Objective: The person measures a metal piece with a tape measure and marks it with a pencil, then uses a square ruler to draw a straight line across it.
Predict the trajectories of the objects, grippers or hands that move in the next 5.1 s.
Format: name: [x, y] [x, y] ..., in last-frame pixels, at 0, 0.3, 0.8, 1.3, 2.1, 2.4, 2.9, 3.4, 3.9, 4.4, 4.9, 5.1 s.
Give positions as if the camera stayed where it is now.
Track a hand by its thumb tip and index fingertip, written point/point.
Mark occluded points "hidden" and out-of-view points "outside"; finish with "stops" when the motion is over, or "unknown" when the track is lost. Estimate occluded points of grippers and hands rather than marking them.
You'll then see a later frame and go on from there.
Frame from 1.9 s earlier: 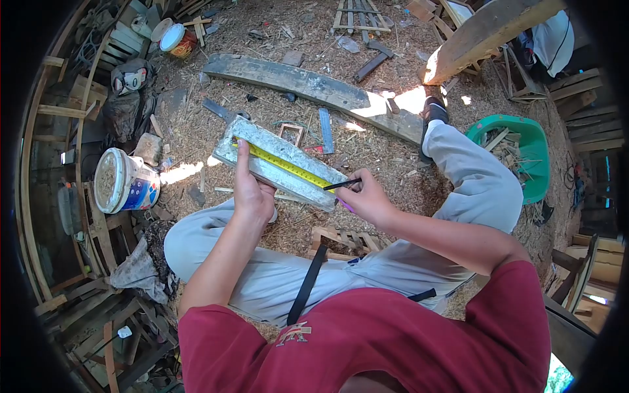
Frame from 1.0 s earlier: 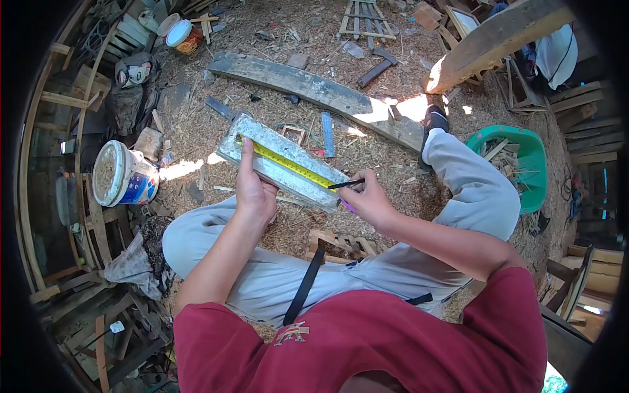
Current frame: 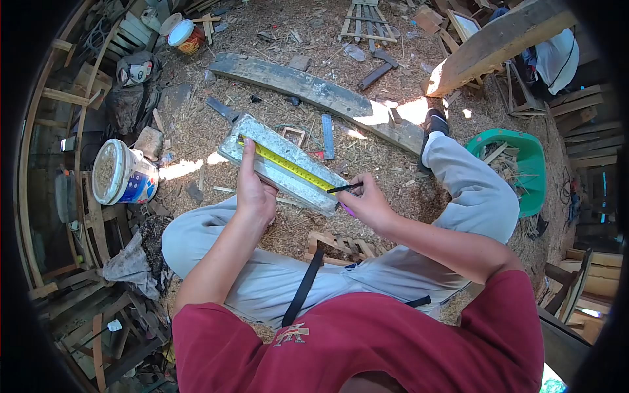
pink and blue tape measure with yellow blade: [297, 170] [298, 171] [299, 170] [300, 172] [305, 169] [299, 165] [299, 165] [298, 168] [296, 167] [293, 167] [287, 162] [287, 163]
black marking pen: [345, 188] [345, 188] [345, 185] [344, 185] [351, 172] [342, 181] [333, 188] [329, 206] [347, 210] [348, 208] [336, 203] [334, 203]
left hand: [245, 140]/[264, 138] [249, 140]/[265, 138] [253, 140]/[267, 139] [254, 143]/[270, 141] [252, 145]/[269, 142] [252, 145]/[271, 142] [261, 144]/[280, 144] [261, 146]/[280, 144] [266, 147]/[287, 147] [262, 146]/[280, 144] [247, 143]/[267, 140] [247, 143]/[266, 140]
right hand: [339, 194]/[352, 186] [338, 194]/[352, 186] [339, 191]/[352, 182] [340, 192]/[357, 180] [347, 186]/[358, 163] [344, 186]/[338, 172] [336, 190]/[330, 181] [326, 207]/[318, 196] [318, 201]/[317, 186] [323, 201]/[324, 193] [325, 198]/[319, 189] [326, 201]/[319, 190]

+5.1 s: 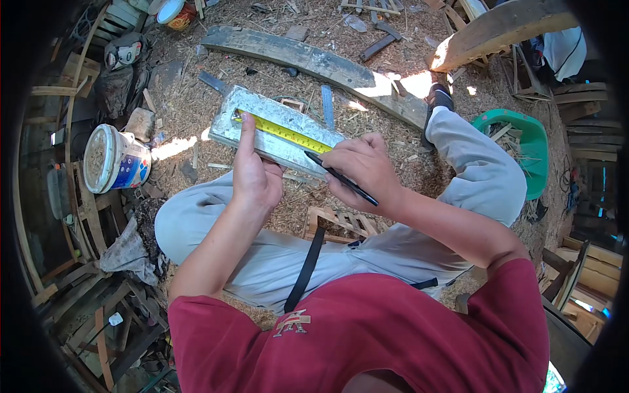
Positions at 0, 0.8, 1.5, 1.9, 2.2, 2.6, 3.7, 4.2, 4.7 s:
right hand: [332, 176]/[326, 165] [332, 184]/[322, 170] [333, 189]/[321, 173] [334, 190]/[321, 179] [333, 188]/[322, 177] [333, 185]/[329, 174] [332, 181]/[336, 172] [332, 185]/[334, 177] [330, 190]/[332, 182]

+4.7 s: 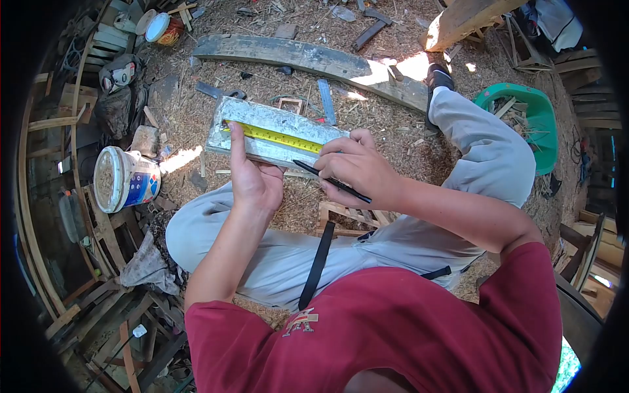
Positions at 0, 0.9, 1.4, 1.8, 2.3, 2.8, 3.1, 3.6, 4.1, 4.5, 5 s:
white weathered board: [274, 138] [274, 137] [274, 136] [272, 136] [288, 146] [272, 135] [212, 133] [213, 147] [219, 136] [231, 115] [227, 75]
pink and blue tape measure with yellow blade: [281, 139] [282, 139] [281, 138] [274, 137] [320, 125] [372, 95] [370, 157] [358, 159] [365, 130] stops
black marking pen: [333, 182] [332, 184] [332, 184] [332, 165] [348, 122] [390, 91] hidden hidden hidden hidden hidden
steel try square with red handle: [326, 105] [326, 105] [326, 105] [326, 105] [326, 105] [326, 105] [326, 105] [326, 105] [319, 98] [319, 96] [337, 6]
right hand: [328, 186]/[328, 179] [327, 187]/[325, 178] [327, 188]/[325, 180] [326, 178]/[317, 160] [330, 144]/[334, 113] [365, 97]/[377, 85] [367, 162]/[370, 146] [352, 148]/[358, 145] [328, 121]/[341, 120] [322, 123]/[332, 122] [353, 21]/[355, 8]

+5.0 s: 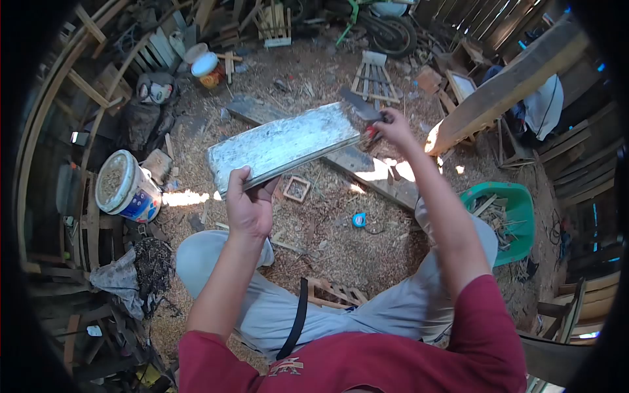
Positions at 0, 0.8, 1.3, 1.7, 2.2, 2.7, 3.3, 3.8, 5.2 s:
white weathered board: [283, 145] [314, 114] [340, 122] [358, 104] [347, 131] [358, 165] [368, 184] [372, 170] [363, 114]
black marking pen: hidden hidden hidden hidden [417, 156] hidden hidden hidden [438, 144]
steel try square with red handle: [366, 111] [456, 120] [399, 102] [376, 100] [416, 96] [409, 107] [401, 106] [422, 119] [449, 127]
left hand: [242, 165]/[249, 154] [267, 115]/[288, 112] [309, 126]/[324, 121] [315, 117]/[342, 106] [307, 110]/[326, 116] [313, 112]/[353, 124] [338, 118]/[346, 137] [320, 117]/[352, 140] [341, 130]/[350, 111]
right hand: [373, 124]/[377, 113] [456, 116]/[457, 112] [382, 168]/[393, 133] [384, 152]/[383, 125] [399, 137]/[424, 109] [396, 125]/[406, 116] [394, 120]/[393, 119] [404, 117]/[401, 118] [461, 118]/[455, 116]

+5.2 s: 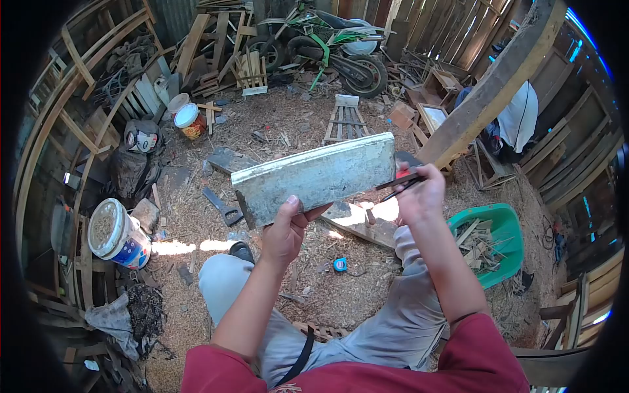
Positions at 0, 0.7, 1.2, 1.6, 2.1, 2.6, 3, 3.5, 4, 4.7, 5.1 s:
white weathered board: [314, 179] [314, 185] [318, 188] [322, 188] [323, 189] [319, 187] [315, 187] [318, 187] [318, 192] [314, 189] [308, 191]
black marking pen: [398, 192] [369, 229] [378, 192] [378, 193] [352, 228] [353, 235] [362, 222] [363, 230] [367, 221] [389, 220] [398, 188]
steel try square with red handle: [401, 178] [335, 171] [313, 185] [315, 186] [313, 189] [309, 191] [305, 193] [308, 190] [306, 195] [299, 192] [292, 194]
left hand: [293, 197]/[303, 176] [275, 192]/[294, 175] [281, 196]/[304, 185] [282, 194]/[306, 184] [287, 194]/[309, 184] [301, 193]/[310, 185] [294, 192]/[300, 185] [300, 193]/[303, 183] [298, 195]/[298, 184] [286, 192]/[297, 189] [283, 193]/[292, 191]
right hand: [419, 163]/[413, 160] [353, 229]/[338, 194] [347, 234]/[319, 216] [346, 237]/[320, 217] [345, 234]/[331, 210] [341, 237]/[328, 216] [346, 235]/[342, 201] [351, 236]/[343, 209] [351, 239]/[343, 198] [388, 167]/[374, 177] [384, 171]/[368, 177]

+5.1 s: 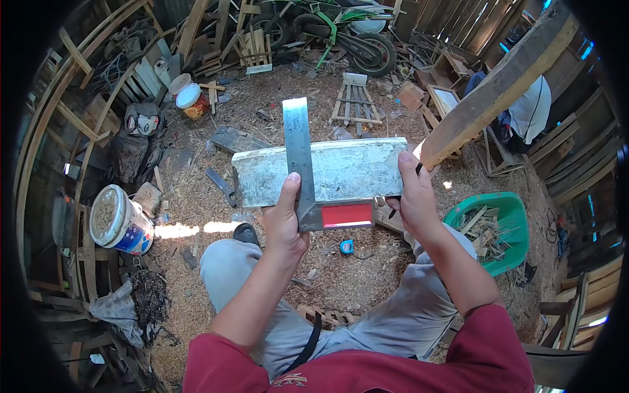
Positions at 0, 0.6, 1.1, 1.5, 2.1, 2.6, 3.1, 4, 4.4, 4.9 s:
white weathered board: [320, 172] [321, 175] [317, 172] [309, 168] stops
black marking pen: [417, 172] [415, 176] [405, 191] [395, 206] [380, 221] stops
left hand: [293, 174]/[302, 172] [304, 174]/[316, 172] [301, 170]/[311, 169] [291, 167]/[303, 165] [287, 168]/[306, 165] [277, 168]/[306, 160] [276, 170]/[305, 163] [289, 174]/[308, 166] [291, 170]/[308, 163] [284, 168]/[306, 162]
right hand: [403, 153]/[384, 158] [397, 159]/[380, 160] [390, 157]/[395, 145] [365, 226]/[369, 181] [359, 226]/[354, 192] stops

